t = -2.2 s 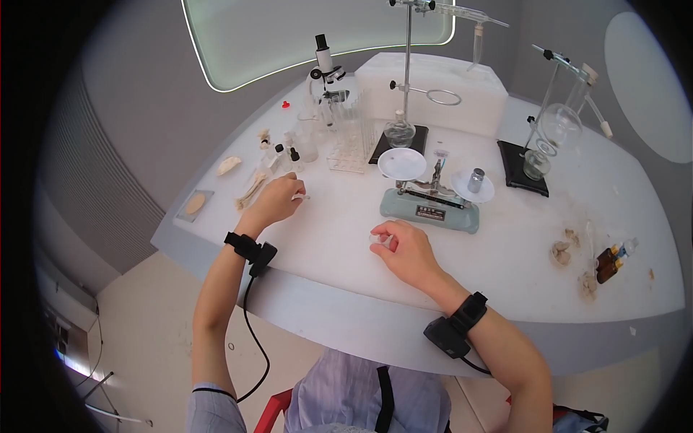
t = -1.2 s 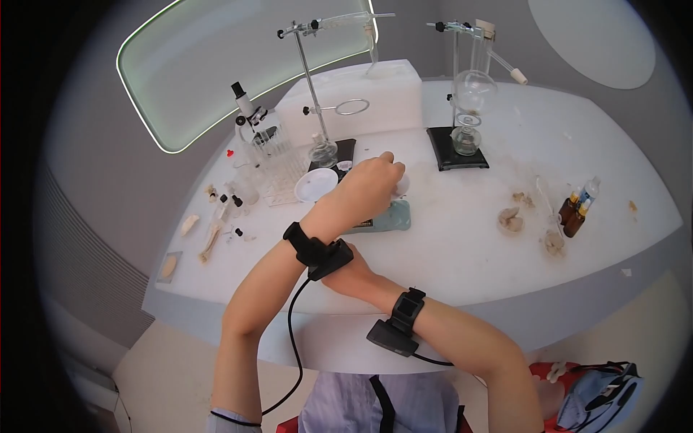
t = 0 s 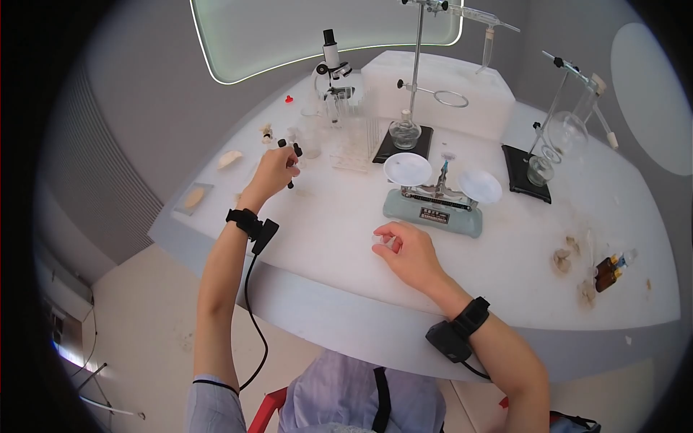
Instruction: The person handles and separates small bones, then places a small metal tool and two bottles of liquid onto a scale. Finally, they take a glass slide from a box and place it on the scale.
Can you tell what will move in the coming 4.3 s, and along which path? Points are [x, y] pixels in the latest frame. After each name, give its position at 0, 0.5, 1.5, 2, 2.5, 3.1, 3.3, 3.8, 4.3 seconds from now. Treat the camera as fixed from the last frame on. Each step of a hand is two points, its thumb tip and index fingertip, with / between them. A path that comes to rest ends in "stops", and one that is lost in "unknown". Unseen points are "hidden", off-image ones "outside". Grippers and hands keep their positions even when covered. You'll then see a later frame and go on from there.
small clear container: [386, 242] [384, 240] [380, 240] [387, 242] [367, 232] hidden hidden hidden hidden
left hand: [296, 171]/[293, 164] [299, 171]/[292, 165] [365, 243]/[369, 231] [376, 246]/[384, 241] [361, 237]/[365, 234] [287, 183]/[285, 182] [285, 182]/[282, 182] [324, 182]/[314, 182] [399, 221]/[390, 193]
right hand: [378, 249]/[380, 236] [377, 249]/[378, 237] [377, 250]/[379, 235] [379, 248]/[387, 243] [380, 250]/[381, 229] [381, 247]/[382, 237] [381, 247]/[382, 238] [381, 244]/[383, 239] [381, 245]/[391, 253]

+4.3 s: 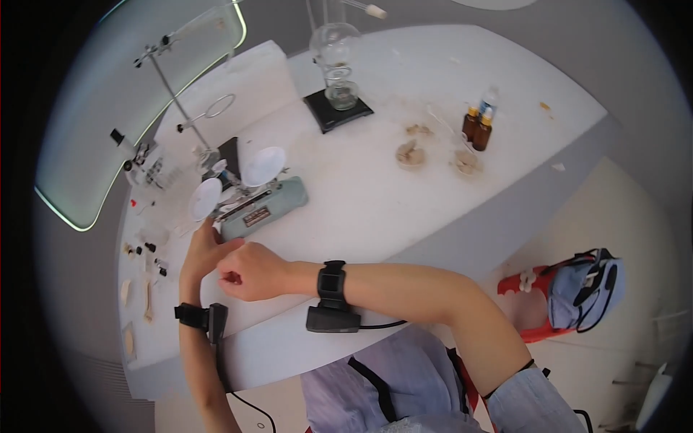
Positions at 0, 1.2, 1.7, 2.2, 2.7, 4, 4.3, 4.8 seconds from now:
left hand: [238, 243]/[219, 226] [245, 239]/[226, 220] [242, 240]/[224, 216] [226, 225]/[214, 228] [209, 217]/[210, 239] [210, 225]/[213, 241] [214, 222]/[217, 240] [213, 228]/[219, 241]
right hand: [223, 281]/[236, 280] [223, 280]/[236, 279] [225, 279]/[236, 280] [221, 275]/[244, 276] [234, 270]/[246, 271] [230, 282]/[236, 275] stops

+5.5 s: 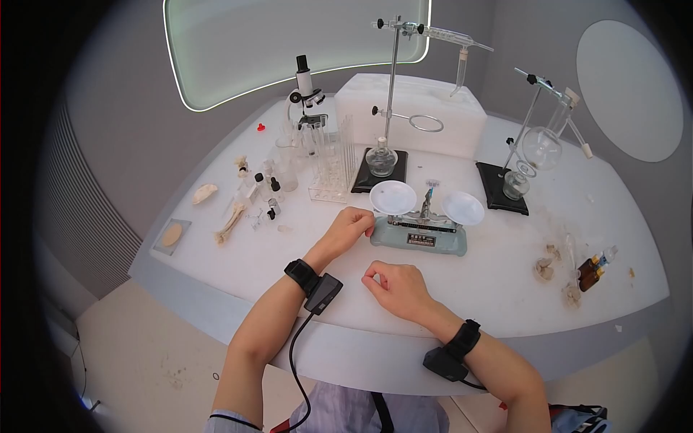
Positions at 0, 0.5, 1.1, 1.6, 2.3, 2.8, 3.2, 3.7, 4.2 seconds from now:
left hand: [371, 222]/[365, 235] [368, 223]/[364, 235] [368, 224]/[365, 235] [370, 223]/[365, 235] [377, 217]/[365, 236] [381, 227]/[369, 237] [388, 242]/[366, 237] [395, 254]/[383, 218] [395, 254]/[382, 225]

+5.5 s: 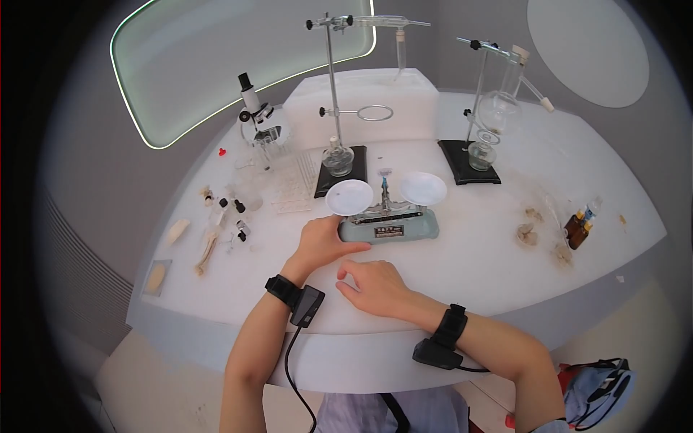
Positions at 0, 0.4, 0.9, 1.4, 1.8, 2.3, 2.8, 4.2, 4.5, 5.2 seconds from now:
small white slide box: [215, 218] [215, 218] [215, 218] [215, 218] [214, 213] [212, 207] [305, 249] [372, 271] [371, 269] [370, 266]
left hand: [366, 248]/[348, 222] [366, 248]/[348, 219] [363, 249]/[346, 215] [285, 232]/[273, 229] [213, 219]/[207, 219] [208, 215]/[204, 217] [274, 254]/[275, 257] [380, 284]/[379, 264] [379, 281]/[378, 261] [377, 277]/[375, 258]
right hand: [340, 286]/[341, 273] [342, 285]/[342, 275] [341, 285]/[343, 280] [342, 284]/[343, 281] [342, 284]/[343, 281] [342, 283]/[344, 281] [358, 250]/[347, 264] [397, 267]/[390, 263] [394, 270]/[390, 262] [398, 263]/[397, 259]

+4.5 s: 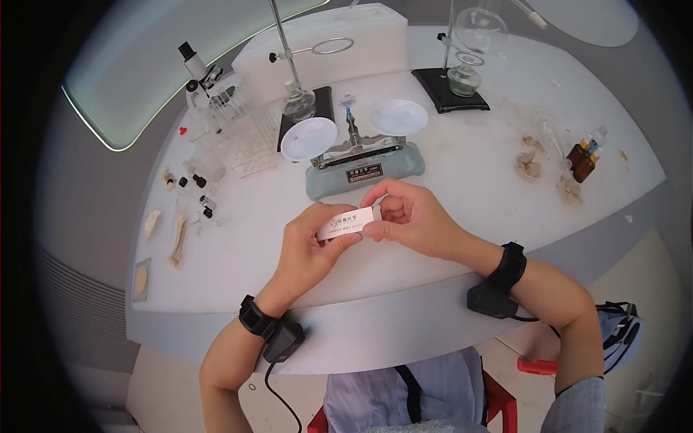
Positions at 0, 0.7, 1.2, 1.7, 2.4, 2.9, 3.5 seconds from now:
small white slide box: [346, 223] [344, 219] [342, 218] [332, 222] [362, 225] stops
clear glass slide: hidden hidden hidden [363, 217] [374, 181] [358, 204] [359, 212]
left hand: [359, 236]/[354, 211] [355, 232]/[350, 208] [343, 230]/[336, 202] [328, 237]/[309, 191] [350, 245]/[342, 214] [345, 235]/[335, 206] [341, 232]/[335, 207]
right hand: [375, 219]/[369, 210] [379, 210]/[378, 206] [370, 211]/[365, 203] [368, 210]/[350, 224] [408, 166]/[398, 180] [385, 196]/[379, 208] [382, 227]/[378, 199]

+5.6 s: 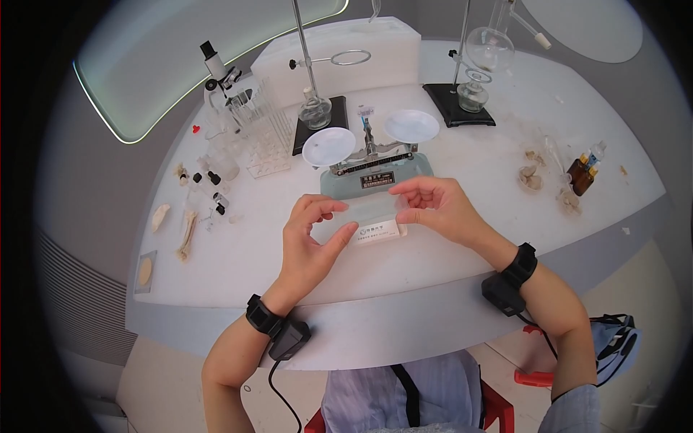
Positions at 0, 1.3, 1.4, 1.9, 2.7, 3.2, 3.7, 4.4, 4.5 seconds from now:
clear glass slide: [371, 209] [378, 206] [378, 207] [381, 215] [376, 227] [378, 225] [374, 221] stops
left hand: [351, 228]/[344, 209] [361, 246]/[357, 226] [361, 246]/[358, 225] [361, 246]/[355, 220] [359, 246]/[358, 225] [358, 245]/[356, 219] stops
right hand: [399, 213]/[392, 195] [400, 213]/[398, 197] [400, 214]/[398, 198] [403, 223]/[399, 205] [400, 236]/[402, 221] [402, 233]/[405, 220] [403, 228]/[403, 210] [399, 229]/[397, 210] [397, 229]/[396, 210]

